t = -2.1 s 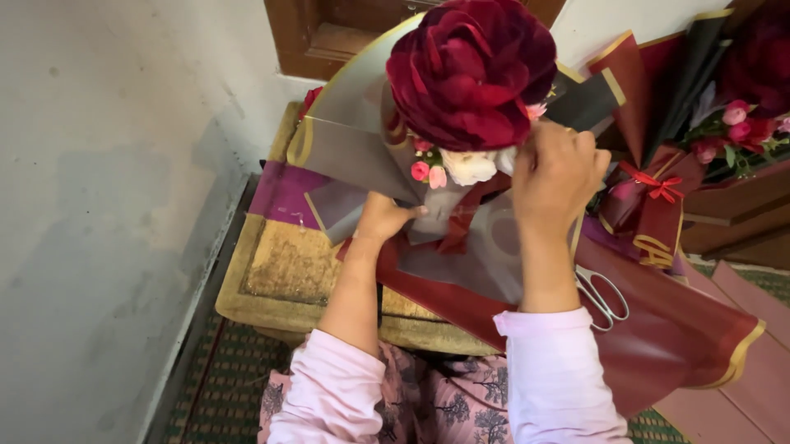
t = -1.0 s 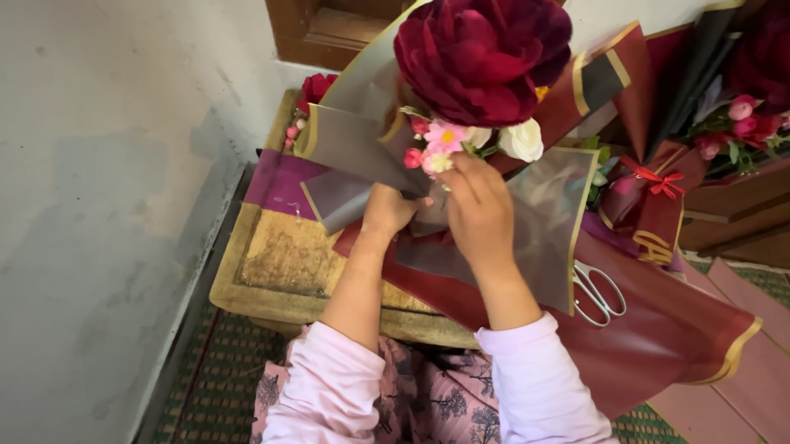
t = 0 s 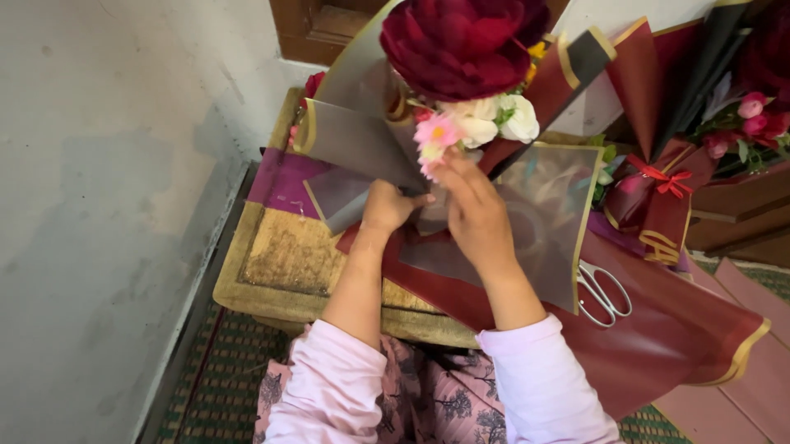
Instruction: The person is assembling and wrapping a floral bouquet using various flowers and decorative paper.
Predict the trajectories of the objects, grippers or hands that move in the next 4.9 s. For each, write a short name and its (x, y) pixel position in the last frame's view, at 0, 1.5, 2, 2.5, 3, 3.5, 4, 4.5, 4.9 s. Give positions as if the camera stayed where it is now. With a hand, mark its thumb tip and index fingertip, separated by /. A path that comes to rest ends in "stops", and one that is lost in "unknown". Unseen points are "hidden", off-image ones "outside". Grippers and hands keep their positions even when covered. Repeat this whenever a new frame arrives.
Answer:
flower bouquet in grey, maroon and black paper: (451, 121) (456, 120) (454, 115) (436, 108) (435, 118) (441, 118) (441, 116) (440, 108) (449, 120)
right hand: (454, 181)/(429, 167) (547, 76)/(551, 60) (538, 85)/(535, 71) (458, 164)/(457, 164) (452, 193)/(450, 182) (453, 211)/(449, 201) (440, 231)/(431, 214) (471, 184)/(466, 175) (471, 176)/(477, 146)

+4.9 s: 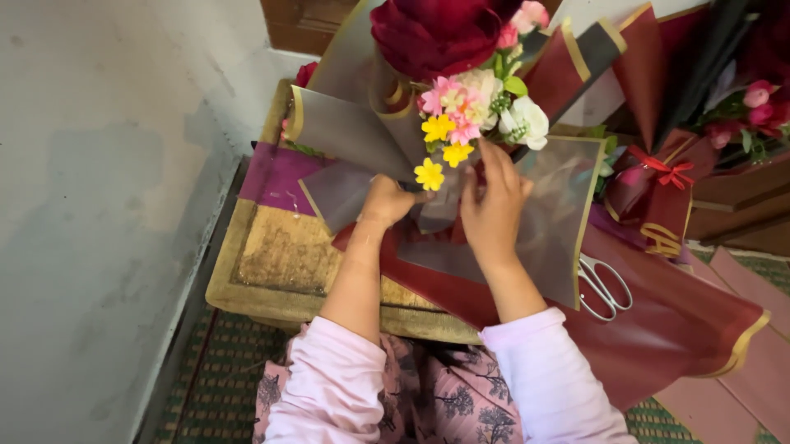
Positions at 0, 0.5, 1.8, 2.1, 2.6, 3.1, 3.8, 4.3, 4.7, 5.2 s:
flower bouquet in grey, maroon and black paper: (447, 111) (446, 115) (431, 117) (430, 110) (443, 112) (436, 159) (439, 173) (432, 177) (435, 178) (440, 176)
left hand: (434, 198)/(418, 178) (434, 197)/(417, 175) (433, 201)/(410, 174) (426, 199)/(402, 171) (429, 242)/(407, 240) (464, 141)/(496, 130) (454, 149)/(463, 140) (435, 145)/(449, 136) (443, 154)/(456, 152) (460, 153)/(471, 160)
right hand: (471, 169)/(476, 138) (466, 166)/(480, 150) (486, 156)/(493, 132) (472, 155)/(487, 129) (463, 153)/(496, 132) (449, 177)/(468, 157) (458, 164)/(473, 172) (458, 163)/(489, 163) (467, 165)/(475, 177) (469, 159)/(475, 164)

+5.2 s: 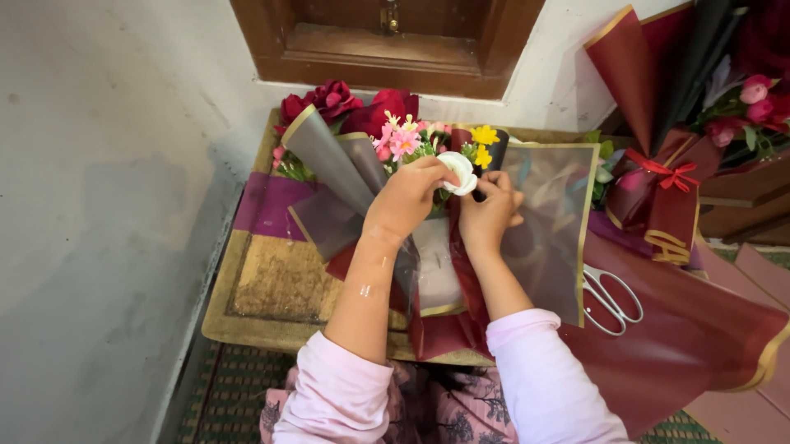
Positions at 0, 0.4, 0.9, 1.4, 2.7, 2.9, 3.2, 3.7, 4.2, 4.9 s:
flower bouquet in grey, maroon and black paper: (427, 201) (424, 205) (424, 205) (425, 204) (417, 207) (415, 208) (412, 208) (414, 209) (417, 213) (425, 215)
left hand: (443, 179)/(455, 185) (440, 174)/(457, 177) (431, 179)/(447, 159) (430, 180)/(444, 159) (413, 187)/(421, 183) (398, 198)/(404, 200) (399, 192)/(402, 201) (406, 150)/(398, 124) (414, 177)/(411, 177) (420, 202)/(416, 203)
right hand: (458, 181)/(465, 186) (457, 191)/(459, 193) (452, 186)/(458, 188) (462, 180)/(477, 162) (473, 176)/(482, 171) (464, 176)/(470, 166) (420, 200)/(414, 191) (421, 201)/(420, 197) (446, 189)/(441, 185) (452, 191)/(446, 182)

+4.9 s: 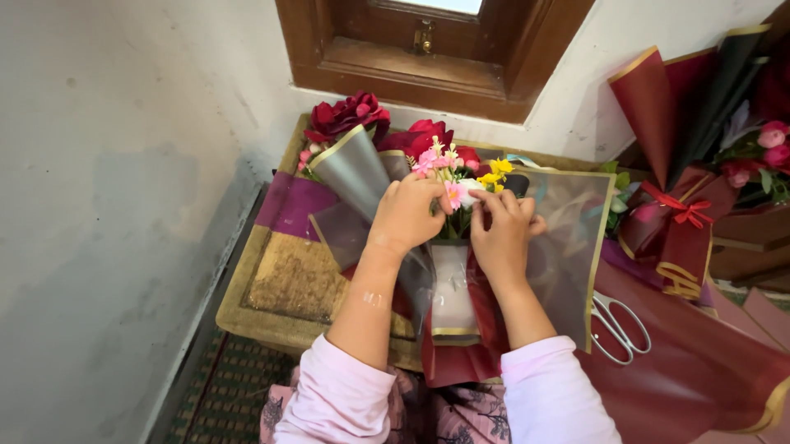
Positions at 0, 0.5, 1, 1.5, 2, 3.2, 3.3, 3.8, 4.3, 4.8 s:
flower bouquet in grey, maroon and black paper: (447, 227) (446, 229) (446, 229) (447, 229) (446, 230) (447, 235) (448, 235) (449, 236) (452, 244) (456, 247)
left hand: (443, 213)/(439, 214) (441, 187)/(422, 149) (438, 180)/(437, 169) (441, 186)/(439, 182) (448, 209)/(446, 208) (448, 205)/(443, 197) (450, 217)/(448, 210) (456, 228)/(459, 220) (425, 189)/(440, 182) (427, 221)/(437, 215)
right hand: (476, 206)/(471, 197) (474, 210)/(470, 196) (473, 210)/(470, 196) (474, 210)/(471, 195) (470, 207)/(466, 177) (453, 232)/(449, 216) (459, 226)/(458, 210) (464, 235)/(450, 216) (469, 241)/(441, 232) (473, 233)/(457, 218)

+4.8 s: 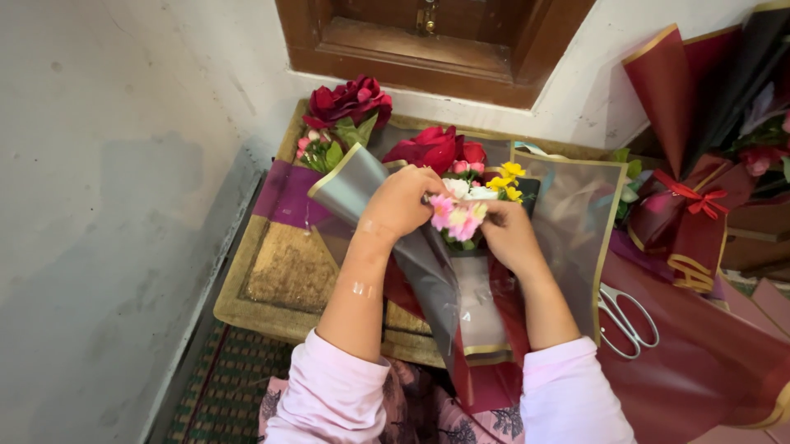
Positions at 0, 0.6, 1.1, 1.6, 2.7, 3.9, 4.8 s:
flower bouquet in grey, maroon and black paper: (459, 237) (457, 238) (457, 236) (449, 219) (445, 214) (445, 221) (442, 224)
left hand: (430, 211)/(440, 204) (426, 213)/(445, 223) (442, 186)/(452, 171) (436, 199)/(435, 195) (414, 164)/(426, 149) (463, 194)/(454, 170) (435, 193)/(432, 184)
right hand: (477, 222)/(460, 207) (466, 232)/(460, 182) (465, 229)/(463, 222) (451, 210)/(471, 211) (505, 183)/(521, 158) (458, 215)/(457, 214) (465, 201)/(469, 200)

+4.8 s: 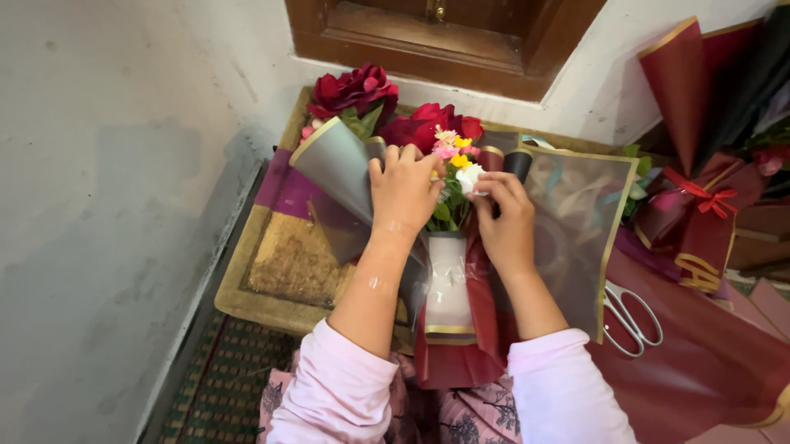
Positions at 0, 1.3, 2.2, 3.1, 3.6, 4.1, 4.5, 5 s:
flower bouquet in grey, maroon and black paper: (444, 218) (434, 226) (433, 211) stops
left hand: (438, 186)/(435, 177) (446, 220)/(443, 214) (434, 182)/(444, 200) (436, 182)/(443, 198) (441, 189)/(455, 197) (441, 186)/(449, 198) (472, 188)/(472, 180) (458, 191)/(455, 184)
right hand: (469, 196)/(473, 194) (472, 213)/(476, 217) (449, 205)/(458, 220) (460, 201)/(471, 222) (471, 205)/(476, 212) (493, 185)/(492, 159) (470, 203)/(480, 200) (471, 202)/(483, 219)

